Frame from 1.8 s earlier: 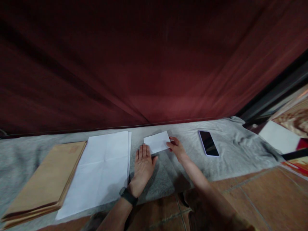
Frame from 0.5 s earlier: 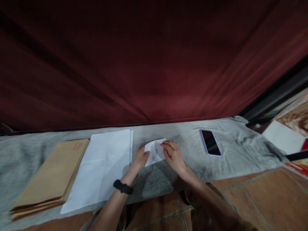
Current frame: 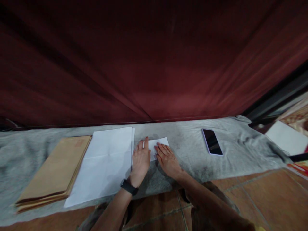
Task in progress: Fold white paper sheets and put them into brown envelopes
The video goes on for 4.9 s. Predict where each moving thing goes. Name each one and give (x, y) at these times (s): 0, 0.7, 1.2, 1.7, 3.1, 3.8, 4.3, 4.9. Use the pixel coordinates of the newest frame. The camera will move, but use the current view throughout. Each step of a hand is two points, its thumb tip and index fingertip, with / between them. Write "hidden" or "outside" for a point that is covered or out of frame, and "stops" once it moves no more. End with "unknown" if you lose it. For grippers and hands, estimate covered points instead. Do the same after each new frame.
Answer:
left hand: (146, 150)/(146, 138) (167, 169)/(159, 152) (168, 170)/(157, 153) (167, 170)/(157, 154) (154, 155)/(151, 145) (154, 154)/(150, 143) (154, 154)/(150, 143) (152, 147)/(145, 137)
right hand: (158, 156)/(155, 147) (164, 154)/(163, 144) (167, 151)/(165, 141) (160, 156)/(157, 146) (160, 157)/(157, 147) (169, 148)/(167, 140) (168, 147)/(166, 145) (170, 146)/(172, 146)

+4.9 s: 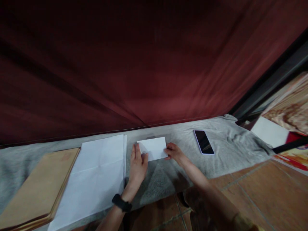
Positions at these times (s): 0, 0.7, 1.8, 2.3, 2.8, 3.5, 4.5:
folded white paper: (153, 149) (154, 151) (155, 154) (155, 154) (155, 153) (155, 154) (154, 156)
left hand: (145, 153)/(137, 144) (148, 157)/(144, 152) (153, 159)/(151, 148) (154, 157)/(148, 147) (154, 157)/(148, 147) (154, 158)/(148, 148) (155, 177)/(153, 164)
right hand: (163, 150)/(166, 151) (167, 151)/(167, 151) (158, 157)/(159, 147) (158, 156)/(159, 146) (158, 156)/(159, 146) (159, 156)/(159, 146) (156, 165)/(153, 155)

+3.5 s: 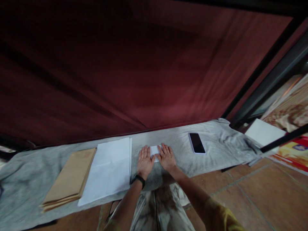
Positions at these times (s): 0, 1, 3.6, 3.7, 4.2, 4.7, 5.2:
folded white paper: (155, 153) (154, 154) (161, 158) stops
left hand: (154, 156)/(150, 148) (155, 172)/(153, 161) unknown
right hand: (158, 155)/(159, 147) (155, 162)/(153, 154) (160, 163)/(156, 158) (158, 164)/(155, 157) (158, 165)/(156, 156) (166, 162)/(167, 152) (155, 162)/(153, 155)

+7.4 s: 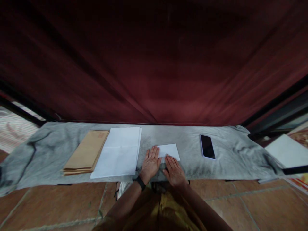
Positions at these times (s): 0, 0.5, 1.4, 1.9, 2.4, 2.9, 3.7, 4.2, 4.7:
brown envelope: (88, 150) (88, 150) (88, 150) (88, 150) (88, 150) (88, 150) (88, 150) (52, 149) (131, 153)
left hand: (159, 159)/(159, 148) (166, 173)/(167, 162) (166, 178)/(165, 165) (166, 180)/(165, 165) (165, 181)/(164, 166) (165, 182)/(163, 167) (81, 153)/(71, 161) (55, 158)/(50, 160) (139, 164)/(136, 163)
right hand: (164, 170)/(164, 158) (172, 167)/(170, 158) (159, 155)/(156, 148) (171, 160)/(171, 150) (172, 162)/(170, 152) (169, 168)/(167, 158) (169, 169)/(169, 157) (169, 166)/(168, 156) (151, 159)/(146, 155)

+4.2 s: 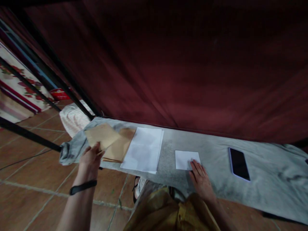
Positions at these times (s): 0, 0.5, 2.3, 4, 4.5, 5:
brown envelope: (102, 137) (156, 151) (168, 172) (177, 189) (177, 193) (172, 169)
left hand: (103, 144)/(100, 145) (163, 163)/(160, 162) (166, 180)/(172, 163) (171, 190)/(187, 186) (165, 191)/(184, 190) (168, 177)/(177, 163)
right hand: (190, 174)/(190, 162) (175, 161)/(169, 157) (203, 171)/(199, 166) unknown

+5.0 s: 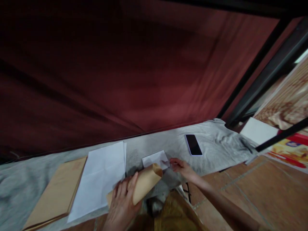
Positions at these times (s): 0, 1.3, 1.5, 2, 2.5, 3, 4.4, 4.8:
folded white paper: hidden (168, 160) (168, 160) (163, 171) (161, 171) (158, 175) (159, 166) (158, 169)
brown envelope: (137, 185) (129, 187) (129, 187) (130, 188) (130, 186) (134, 185) (142, 182) (141, 183)
left hand: (136, 196)/(140, 176) (130, 195)/(126, 177) (130, 197)/(126, 178) (132, 196)/(128, 178) (131, 193)/(127, 175) (133, 192)/(133, 173) (141, 195)/(142, 171) (143, 191)/(143, 171)

